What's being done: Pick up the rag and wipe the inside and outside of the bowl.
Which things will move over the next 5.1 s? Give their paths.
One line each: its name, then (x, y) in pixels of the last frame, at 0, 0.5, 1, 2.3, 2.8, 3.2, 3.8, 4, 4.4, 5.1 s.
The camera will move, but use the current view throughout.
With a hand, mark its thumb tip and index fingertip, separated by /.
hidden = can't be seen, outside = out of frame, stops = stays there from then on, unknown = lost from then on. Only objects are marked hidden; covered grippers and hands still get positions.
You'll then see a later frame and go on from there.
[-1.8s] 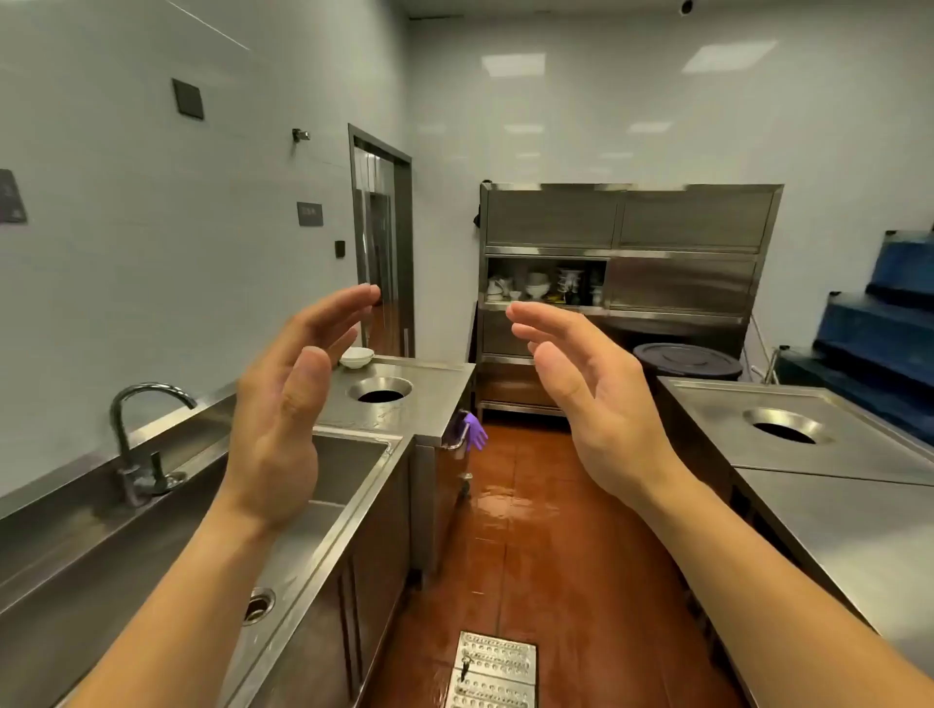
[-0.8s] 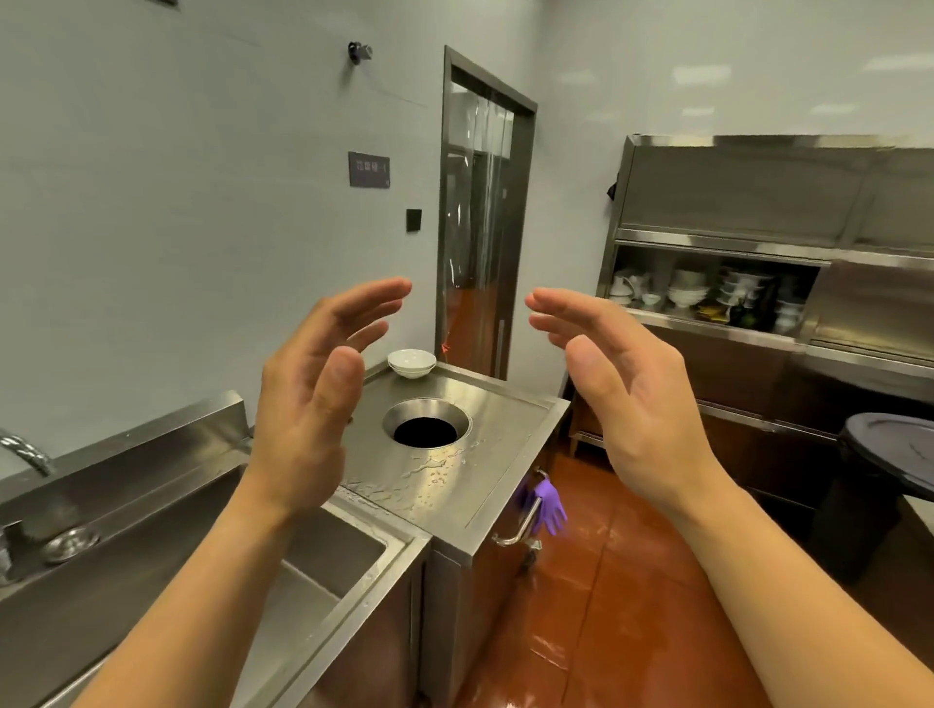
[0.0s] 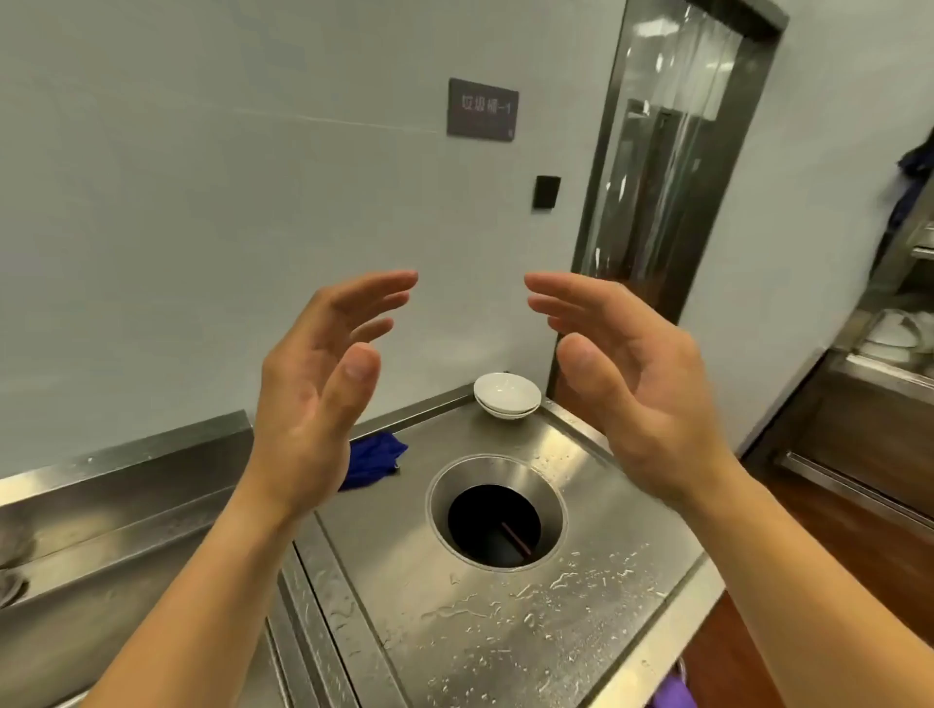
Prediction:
blue cloth rag: (372, 458) (372, 458) (372, 458) (348, 466) (364, 438) (444, 374) (565, 329) (578, 333) (562, 370) (552, 421)
left hand: (366, 317)/(402, 262) (494, 292)/(466, 272) (390, 335)/(377, 325) (344, 457)/(332, 459) (365, 416)/(334, 415) (459, 338)/(449, 340) (581, 283)/(573, 299) (589, 296)/(585, 303) (520, 364)/(523, 359) (490, 408)/(479, 403)
right hand: (555, 329)/(533, 276) (555, 290)/(523, 271) (448, 319)/(426, 311) (355, 483)/(344, 454) (378, 417)/(369, 412) (466, 335)/(454, 332) (591, 305)/(593, 289) (603, 307)/(605, 294) (572, 350)/(577, 338) (555, 403)/(558, 397)

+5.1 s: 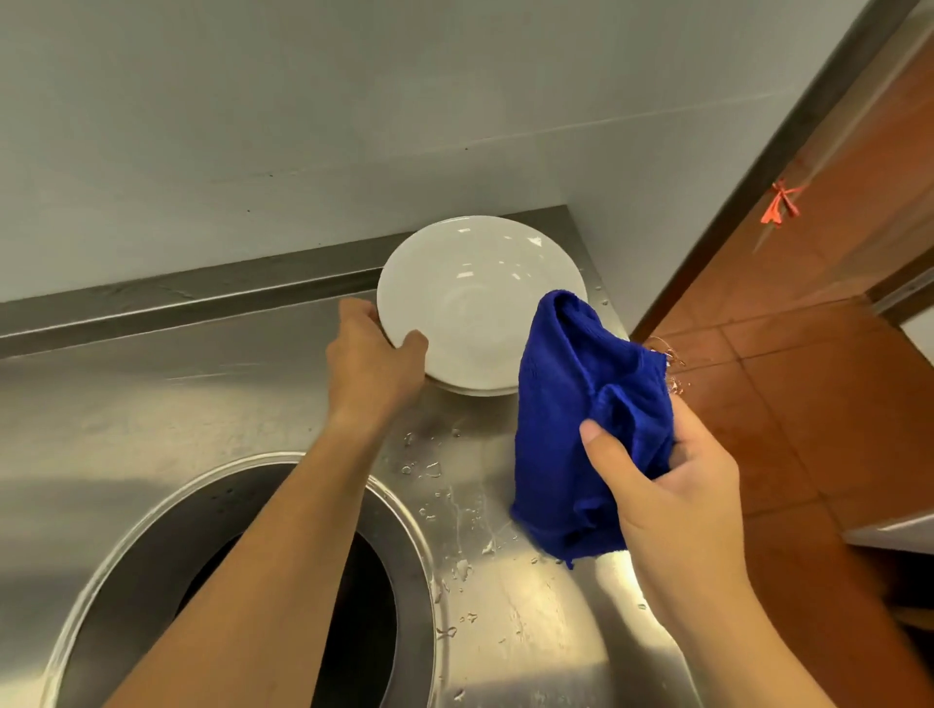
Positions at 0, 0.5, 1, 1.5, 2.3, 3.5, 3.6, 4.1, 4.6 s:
blue cloth rag: (587, 423) (711, 360) (673, 407) (43, 628) (173, 543) (224, 473) (155, 448) (17, 473) outside
white ceramic bowl: (479, 301) (458, 299) (397, 377) (230, 602) outside (134, 524) (121, 499) (81, 452) (97, 458)
left hand: (413, 334)/(385, 312) (368, 353)/(358, 281) (236, 457)/(215, 333) outside/(79, 539) outside/(9, 653) outside outside outside outside
right hand: (581, 426)/(599, 414) (712, 346)/(751, 328) (686, 347)/(712, 355) outside/(17, 564) (197, 562)/(240, 483) (227, 378)/(215, 391) (152, 348)/(103, 333) outside/(35, 407) outside/(8, 431)

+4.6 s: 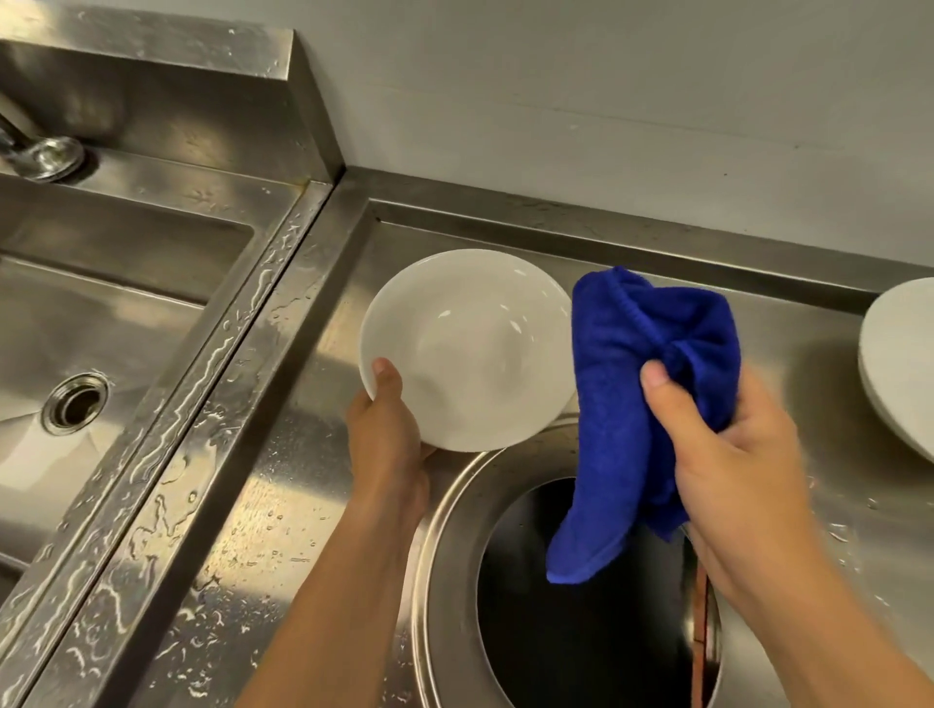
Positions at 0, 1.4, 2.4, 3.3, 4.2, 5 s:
blue cloth rag: (639, 394) outside outside outside (597, 351) (578, 356)
white ceramic bowl: (468, 349) (484, 409) stops
white ceramic bowl: (905, 365) (905, 365) outside (879, 417) (458, 328) (462, 335)
left hand: (379, 364)/(392, 368) outside outside outside/(883, 309) (362, 340)/(358, 312) (381, 348)/(356, 300)
right hand: (663, 368)/(664, 335) outside outside outside (609, 281)/(623, 298) (587, 299)/(601, 318)

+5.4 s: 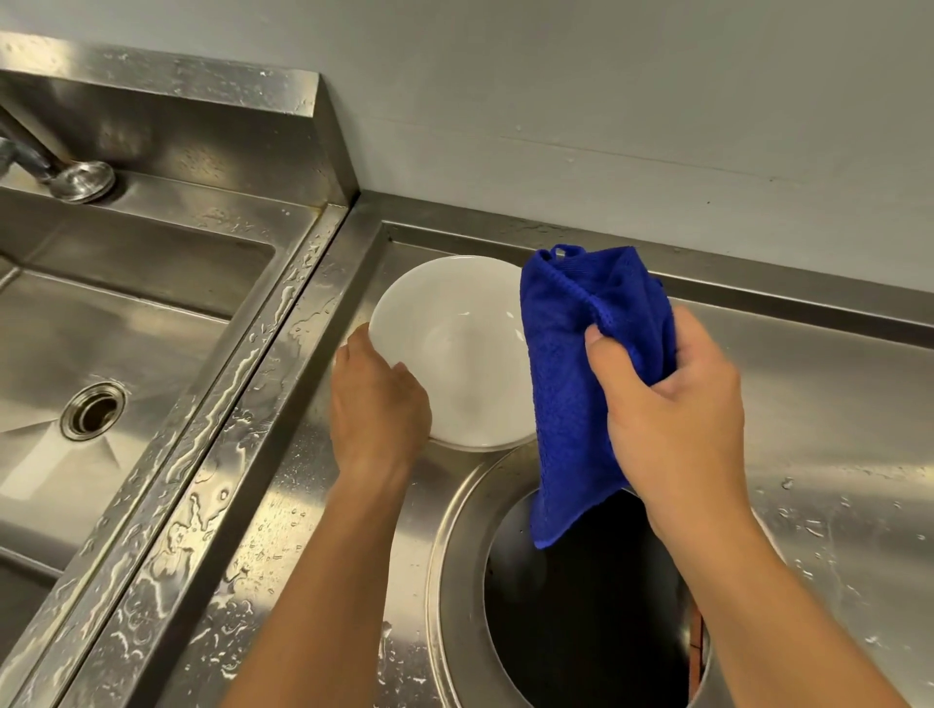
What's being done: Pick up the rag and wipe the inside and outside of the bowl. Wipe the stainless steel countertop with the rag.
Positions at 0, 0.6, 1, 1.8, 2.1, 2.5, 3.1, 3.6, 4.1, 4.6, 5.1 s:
blue cloth rag: (587, 372) (653, 339) outside outside outside outside (816, 540) (889, 544) outside outside outside
white ceramic bowl: (467, 350) (455, 327) stops
left hand: (396, 363)/(366, 324) (601, 251)/(623, 259) outside outside outside (925, 582)/(903, 500) (818, 444)/(800, 389) (903, 468)/(887, 404) outside outside outside
right hand: (595, 321)/(605, 337) (672, 284)/(686, 263) unknown

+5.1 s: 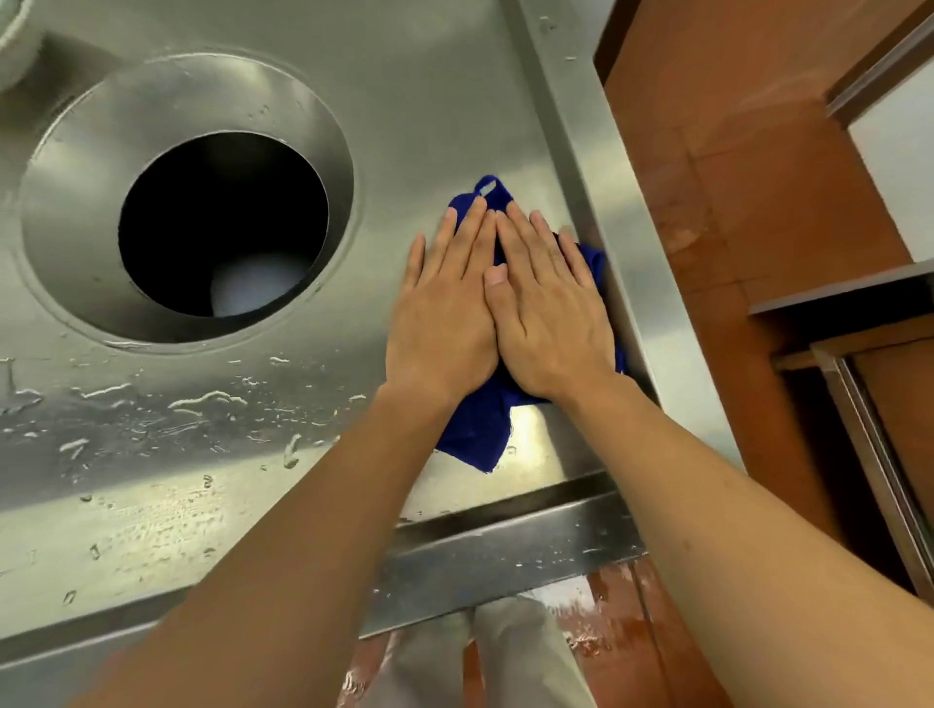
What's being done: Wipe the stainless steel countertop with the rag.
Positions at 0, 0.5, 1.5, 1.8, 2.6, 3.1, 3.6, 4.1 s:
blue cloth rag: (504, 336) (513, 387) (315, 438) (228, 458) (39, 493) (20, 443) (3, 393) (74, 358)
left hand: (495, 278)/(483, 209) (498, 374)/(487, 302) (235, 435)/(209, 354) (110, 462)/(89, 377) outside outside outside outside
right hand: (496, 270)/(502, 216) (500, 351)/(500, 308) (184, 426)/(226, 340) (48, 452)/(107, 361) outside outside outside outside

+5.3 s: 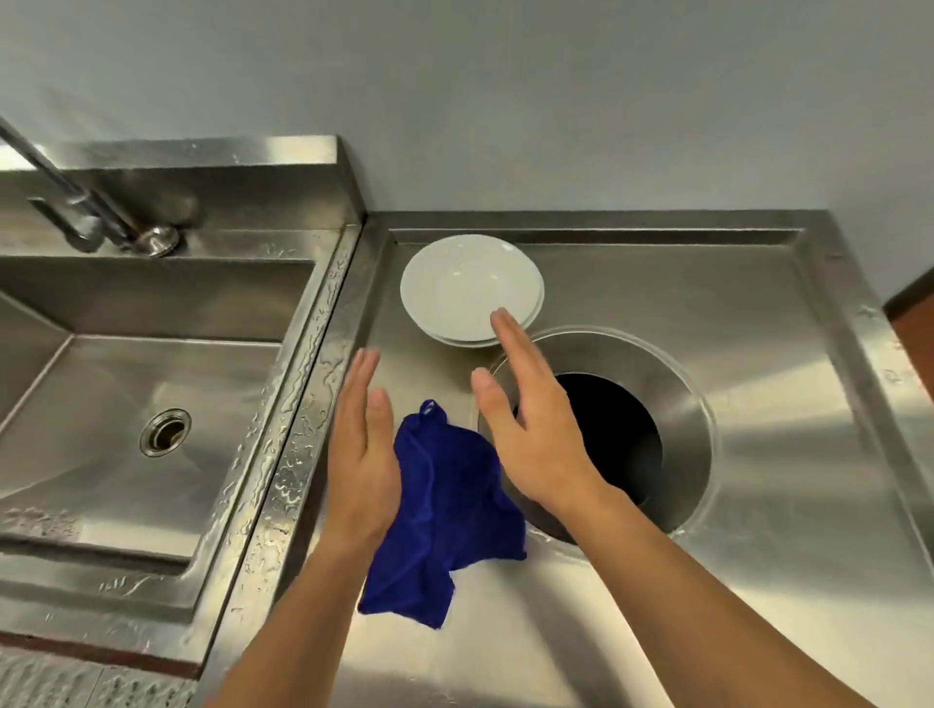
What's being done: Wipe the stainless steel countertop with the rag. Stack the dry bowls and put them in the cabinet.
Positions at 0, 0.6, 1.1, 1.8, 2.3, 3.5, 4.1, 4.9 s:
white ceramic bowl: (470, 286) (470, 286) (470, 286) (474, 288) (504, 134) hidden hidden hidden
left hand: (375, 385)/(377, 345) (349, 158)/(376, 132) (407, 242)/(413, 230) (405, 280)/(412, 271) (368, 90)/(375, 32) unknown
right hand: (476, 370)/(493, 308) (535, 167)/(551, 120) (520, 221)/(532, 193) (518, 267)/(529, 241) (600, 128)/(624, 57) unknown

